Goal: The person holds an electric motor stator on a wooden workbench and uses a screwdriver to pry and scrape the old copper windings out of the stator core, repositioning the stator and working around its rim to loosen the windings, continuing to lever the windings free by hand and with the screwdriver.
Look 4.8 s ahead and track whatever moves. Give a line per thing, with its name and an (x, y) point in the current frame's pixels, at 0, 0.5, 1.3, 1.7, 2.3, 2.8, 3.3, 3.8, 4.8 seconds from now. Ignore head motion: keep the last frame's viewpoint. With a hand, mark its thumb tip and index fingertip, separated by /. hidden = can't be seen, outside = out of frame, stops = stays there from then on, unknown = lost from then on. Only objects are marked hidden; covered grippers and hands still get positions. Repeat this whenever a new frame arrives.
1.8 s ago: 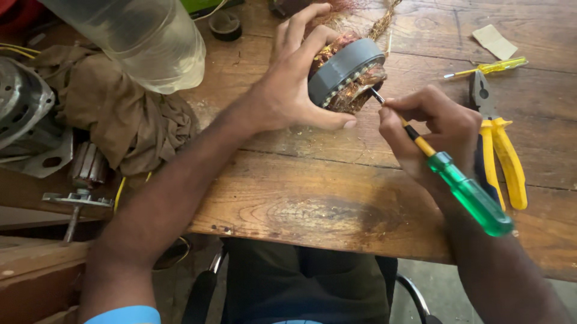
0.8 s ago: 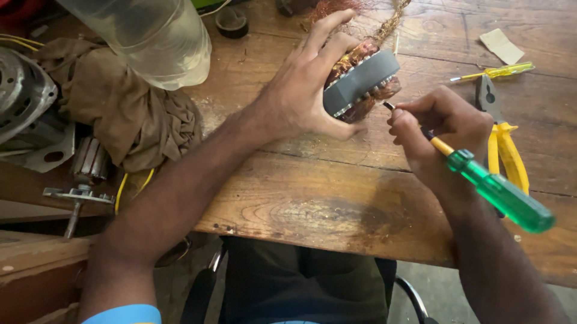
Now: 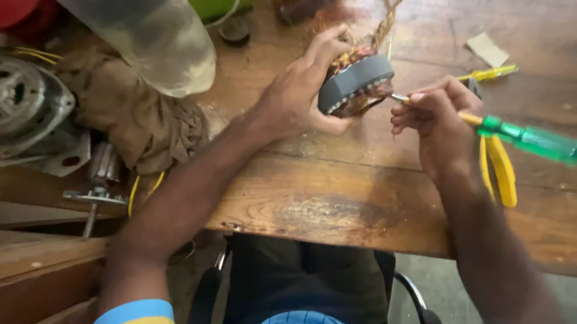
grey motor stator with copper windings: (356, 83) (365, 77) (369, 76) (369, 76) (369, 74) (364, 74) (360, 71) (354, 74) (360, 75)
green-handled screwdriver: (488, 126) (466, 152) (461, 156) (461, 156) (453, 150) (465, 131) (464, 126) (445, 132) (449, 154)
left hand: (352, 121)/(351, 47) (352, 122)/(380, 91) (359, 127)/(358, 110) (356, 127)/(357, 111) (358, 117)/(353, 111) (351, 122)/(349, 105) (352, 121)/(342, 104) (354, 120)/(343, 103) (354, 127)/(352, 102)
right hand: (421, 93)/(418, 97) (404, 108)/(407, 113) (400, 111)/(404, 117) (400, 113)/(404, 119) (393, 111)/(399, 118) (397, 100)/(399, 110) (397, 94)/(398, 105) (383, 100)/(383, 103) (388, 109)/(379, 113)

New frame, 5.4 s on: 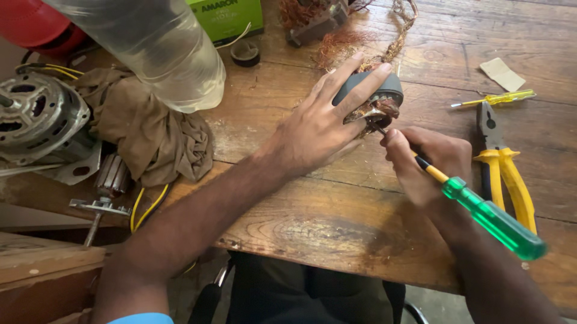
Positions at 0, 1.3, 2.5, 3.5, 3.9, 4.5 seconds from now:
grey motor stator with copper windings: (370, 97) (360, 92) (364, 95) (367, 99) (359, 98) (351, 97)
green-handled screwdriver: (453, 188) (472, 154) (429, 190) (427, 206) (457, 217) (416, 202)
left hand: (357, 142)/(364, 119) (351, 137)/(347, 119) (365, 139)/(377, 110) (364, 137)/(379, 113) (357, 142)/(365, 114) (354, 92)/(349, 53)
right hand: (394, 131)/(386, 136) (399, 112)/(376, 127) (371, 139)/(365, 151) (370, 145)/(373, 145) (403, 142)/(407, 148) (367, 140)/(373, 136)

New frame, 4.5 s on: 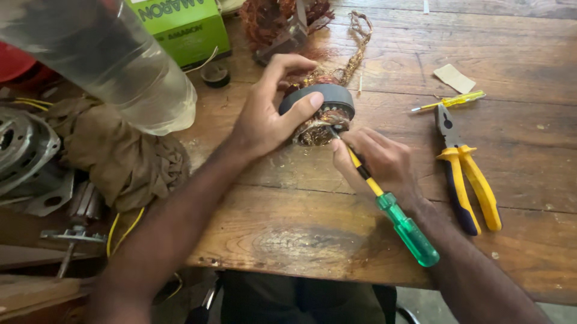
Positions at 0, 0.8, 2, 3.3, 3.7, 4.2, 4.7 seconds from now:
grey motor stator with copper windings: (317, 108) (307, 117) (302, 120) (310, 122) (314, 119) (321, 118) (330, 122)
green-handled screwdriver: (386, 202) (391, 107) (347, 80) stops
tangled clump of copper wire: hidden hidden hidden (283, 114) (276, 117) (287, 117) (275, 95)
left hand: (319, 103)/(311, 68) (299, 122)/(305, 91) (297, 137)/(302, 98) (294, 115)/(300, 109) (283, 102)/(273, 103) (290, 108)/(296, 106) (272, 52)/(287, 70)
right hand: (337, 147)/(342, 143) (383, 117)/(394, 92) (322, 150)/(315, 135) (333, 112)/(315, 79) (325, 111)/(318, 79) (325, 110)/(319, 83) (333, 110)/(324, 83)

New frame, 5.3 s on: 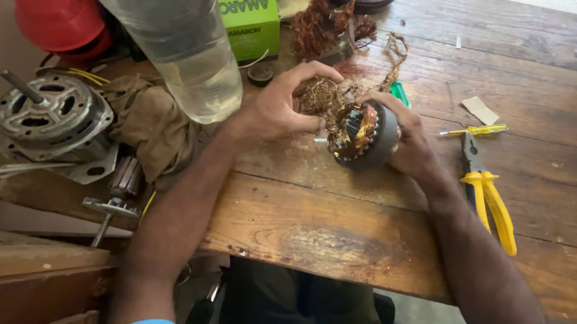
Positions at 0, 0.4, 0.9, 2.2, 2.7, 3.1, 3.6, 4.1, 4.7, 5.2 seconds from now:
grey motor stator with copper windings: (365, 135) (369, 138) (375, 143) (353, 136) (345, 132) (347, 129) (350, 121) (353, 122) (348, 121) (347, 120)
tangled clump of copper wire: (323, 97) (328, 95) (357, 81) stops
left hand: (322, 126)/(337, 78) (321, 118)/(340, 74) (332, 144)/(352, 144) (343, 132)/(345, 109) (343, 155)/(354, 98) (346, 150)/(354, 97) (354, 136)/(354, 90) (360, 130)/(359, 90) (356, 126)/(348, 89) (351, 122)/(355, 79)
right hand: (365, 131)/(363, 101) (369, 137)/(366, 103) (376, 141)/(371, 109) (370, 136)/(378, 103) (363, 153)/(385, 116) (351, 175)/(362, 166) (358, 143)/(373, 140) (367, 128)/(382, 100) (356, 172)/(377, 135) (347, 180)/(359, 131)

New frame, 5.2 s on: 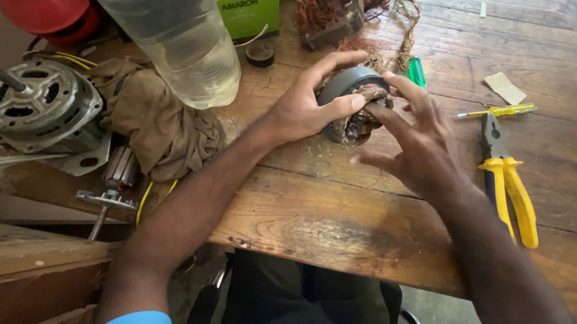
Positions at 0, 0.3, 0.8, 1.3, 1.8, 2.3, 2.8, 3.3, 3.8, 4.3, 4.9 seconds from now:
grey motor stator with copper windings: (355, 102) (356, 102) (364, 105) (373, 110) (376, 108) (369, 101) (356, 95) stops
green-handled screwdriver: (417, 76) (417, 76) (417, 76) (417, 76) (425, 107) (526, 64) (463, 143) (442, 139) (425, 171) (445, 159) (441, 161)
left hand: (360, 104)/(365, 55) (361, 108)/(366, 68) (374, 120)/(373, 74) (389, 140)/(383, 72) (390, 146)/(385, 77) (354, 133)/(387, 69) (356, 136)/(371, 64) (358, 139)/(378, 61) (358, 141)/(377, 61) (355, 136)/(370, 58) (356, 136)/(371, 56)
right hand: (355, 166)/(369, 114) (358, 147)/(362, 130) (402, 128)/(404, 114) (413, 125)/(414, 111) (425, 127)/(425, 109) (528, 69)/(503, 89) (435, 128)/(449, 126) (411, 123)/(428, 128) (376, 144)/(369, 142) (398, 130)/(383, 132) (398, 130)/(385, 132)

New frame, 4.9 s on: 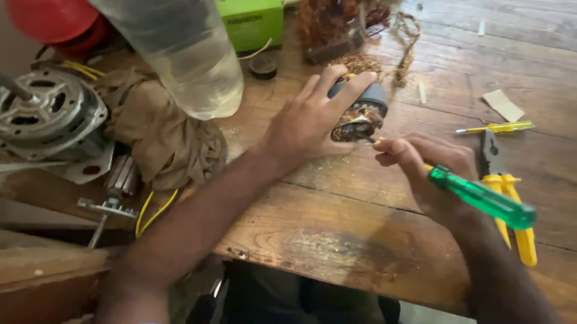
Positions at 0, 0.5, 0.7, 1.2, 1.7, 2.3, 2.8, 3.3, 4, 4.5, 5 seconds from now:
grey motor stator with copper windings: (359, 108) (361, 108) (361, 109) (356, 103) (351, 95) (357, 107) (358, 104) (349, 104) stops
green-handled screwdriver: (439, 176) (450, 172) (431, 183) (443, 175) (445, 177) (448, 173) (525, 189) (425, 128) (409, 134) stops
left hand: (356, 148)/(371, 71) (358, 154)/(376, 74) (359, 152)/(374, 76) (362, 140)/(359, 62) (362, 134)/(340, 56) (366, 146)/(360, 72) (360, 139)/(385, 100) (342, 139)/(326, 137) (350, 132)/(344, 130) (349, 138)/(338, 123) (356, 143)/(337, 133)
right hand: (397, 143)/(384, 145) (401, 139)/(385, 141) (389, 153)/(381, 154) (405, 141)/(383, 145) (417, 139)/(385, 143) (423, 137)/(390, 141) (527, 147)/(468, 162) (417, 141)/(440, 105) (403, 144)/(421, 113) stops

